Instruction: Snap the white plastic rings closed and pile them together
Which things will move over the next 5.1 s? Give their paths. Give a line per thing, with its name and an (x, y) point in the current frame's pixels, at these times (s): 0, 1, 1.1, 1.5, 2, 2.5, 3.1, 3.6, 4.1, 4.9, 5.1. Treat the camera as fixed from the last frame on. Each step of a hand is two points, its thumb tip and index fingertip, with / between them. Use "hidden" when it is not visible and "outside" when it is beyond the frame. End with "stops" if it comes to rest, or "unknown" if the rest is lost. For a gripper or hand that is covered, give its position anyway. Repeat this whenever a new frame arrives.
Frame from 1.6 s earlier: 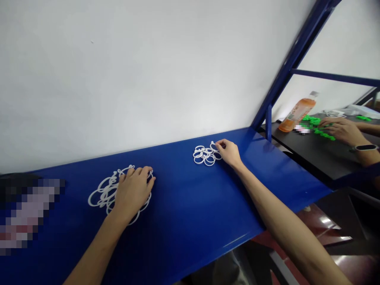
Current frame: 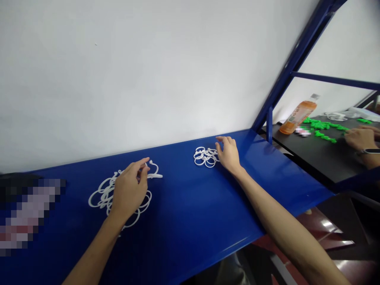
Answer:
white plastic ring: (154, 175) (183, 184) (186, 188) (189, 188) (185, 180) (183, 181) (185, 193) (178, 173) (212, 151) hidden hidden
white plastic ring: hidden (174, 188) (175, 187) (165, 184) (163, 183) (163, 183) (163, 183) (163, 183) (164, 183) (173, 187) (178, 184)
left hand: (148, 167)/(150, 159) (181, 189)/(184, 177) (180, 189)/(185, 176) (174, 184)/(179, 176) (176, 182)/(177, 183) (175, 180)/(175, 181) (176, 186)/(178, 191) (173, 180)/(172, 183) (164, 177)/(161, 174) (170, 179)/(169, 184) (174, 179)/(172, 184)
right hand: (217, 144)/(216, 140) (185, 181)/(184, 181) (185, 183)/(183, 183) (186, 182)/(184, 183) (189, 172)/(184, 172) (187, 177)/(179, 169) (186, 186)/(175, 188) (187, 179)/(183, 177) (213, 149)/(211, 149) (197, 161)/(194, 159) (181, 184)/(181, 179)

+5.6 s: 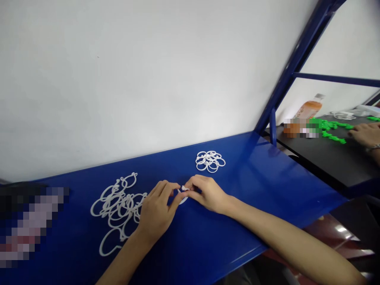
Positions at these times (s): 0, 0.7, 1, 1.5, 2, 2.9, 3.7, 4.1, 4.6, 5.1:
white plastic ring: (182, 195) (183, 187) (183, 191) (184, 205) (212, 158) hidden hidden hidden hidden hidden
white plastic ring: hidden hidden hidden hidden hidden (172, 192) (180, 189) (185, 193) (185, 199) (186, 203)
left hand: (183, 191)/(180, 190) (176, 183)/(175, 187) (177, 186)/(176, 183) (180, 192)/(178, 193) (148, 196)/(156, 187) (168, 185)/(168, 186) (172, 187)/(177, 180) (179, 188)/(177, 191) (179, 190)/(177, 192) (178, 191)/(179, 196)
right hand: (183, 194)/(184, 191) (185, 189)/(182, 179) (185, 188)/(184, 185) (185, 199)/(181, 201) (212, 155)/(208, 152) (182, 194)/(181, 185) (185, 186)/(187, 186) (186, 184)/(183, 185) (185, 193)/(184, 195) (184, 196)/(182, 198)

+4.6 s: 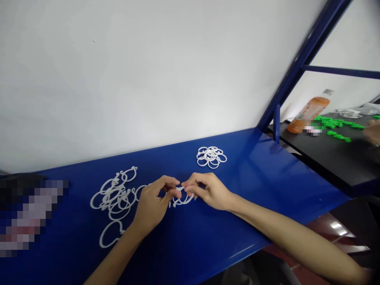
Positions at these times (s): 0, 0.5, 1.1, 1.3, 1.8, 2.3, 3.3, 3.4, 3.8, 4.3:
white plastic ring: (186, 195) (186, 199) (189, 167) (196, 164) stops
white plastic ring: (181, 197) (181, 197) (181, 197) (181, 197) (181, 197) (180, 198) (181, 190) (181, 190) (182, 195) (181, 198)
white plastic ring: (173, 197) (173, 197) (173, 197) (173, 197) (173, 197) (173, 197) (165, 184) stops
left hand: (180, 185)/(177, 187) (178, 187)/(179, 192) (168, 174)/(167, 168) (141, 166)/(128, 161) (103, 169)/(86, 178) (163, 187)/(170, 182) (168, 192)/(175, 179) (172, 190)/(178, 182) (172, 189)/(177, 190) (173, 188)/(178, 190)
right hand: (185, 188)/(184, 190) (185, 192)/(183, 194) (192, 174)/(191, 174) (197, 167)/(195, 166) (195, 169)/(193, 167) (184, 206)/(180, 200) (184, 200)/(179, 180) (184, 199)/(178, 183) (182, 193)/(180, 189) (184, 193)/(186, 196)

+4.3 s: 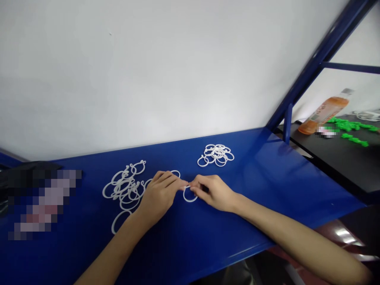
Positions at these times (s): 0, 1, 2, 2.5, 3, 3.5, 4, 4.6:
white plastic ring: (190, 193) (210, 151) hidden hidden hidden hidden hidden hidden
white plastic ring: (174, 177) (173, 178) (184, 183) (179, 181) (194, 181) (193, 196) (189, 183) (214, 146)
white plastic ring: (150, 186) (150, 186) (150, 186) (150, 186) (150, 186) (150, 186) (150, 186) (158, 185)
left hand: (181, 183)/(186, 185) (169, 180)/(179, 173) (186, 188)/(182, 181) (185, 183)/(178, 176) (186, 181)/(184, 186) (181, 183)/(182, 189) (185, 181)/(187, 179) (158, 173)/(163, 166)
right hand: (192, 188)/(194, 191) (206, 151)/(206, 150) (192, 183)/(188, 180) (191, 180)/(189, 176) (192, 175)/(192, 179) (189, 191)/(187, 193) (193, 179)/(190, 172) (209, 145)/(209, 146)

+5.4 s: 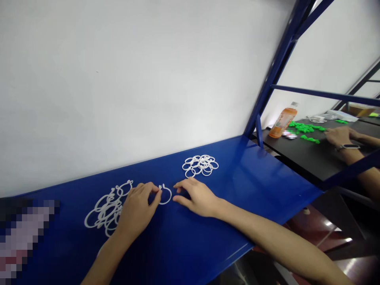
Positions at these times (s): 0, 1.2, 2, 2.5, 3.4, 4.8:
white plastic ring: (164, 195) (182, 197) (202, 155) hidden hidden hidden
white plastic ring: hidden hidden (163, 198) (164, 199) (179, 208) (168, 204)
left hand: (160, 192)/(158, 196) (162, 189)/(158, 186) (171, 197)/(169, 195) (170, 196)/(169, 198) (174, 195)/(172, 200) (166, 193)/(166, 202)
right hand: (175, 198)/(174, 189) (180, 192)/(180, 193) (200, 153)/(199, 152) (198, 155)/(199, 157) (179, 201)/(178, 204) (179, 205)/(175, 202)

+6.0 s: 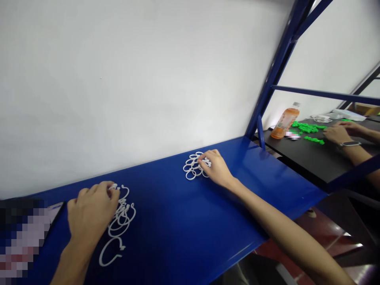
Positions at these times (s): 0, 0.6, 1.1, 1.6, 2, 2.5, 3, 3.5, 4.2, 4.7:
white plastic ring: hidden (171, 203) (176, 199) (183, 203) (189, 206) (181, 196) (177, 200) (180, 215) (200, 174) (200, 176)
white plastic ring: hidden (167, 210) (167, 205) (172, 207) (170, 204) (167, 206) (167, 206) (168, 205) (169, 204) (171, 202)
left hand: (116, 188)/(115, 186) (171, 197)/(174, 193) (175, 205)/(177, 193) (177, 207)/(181, 196) (174, 205)/(182, 198) (173, 199)/(173, 199) (171, 196)/(169, 198) (174, 202)/(175, 206) (158, 205)/(171, 203) (168, 207)/(171, 209)
right hand: (199, 161)/(199, 164) (175, 199)/(177, 199) (178, 198)/(177, 199) (178, 197)/(180, 198) (180, 200)/(184, 201) (177, 198)/(176, 190) (178, 197)/(177, 198) (180, 209)/(177, 212) (199, 170)/(198, 172) (199, 170)/(197, 170)

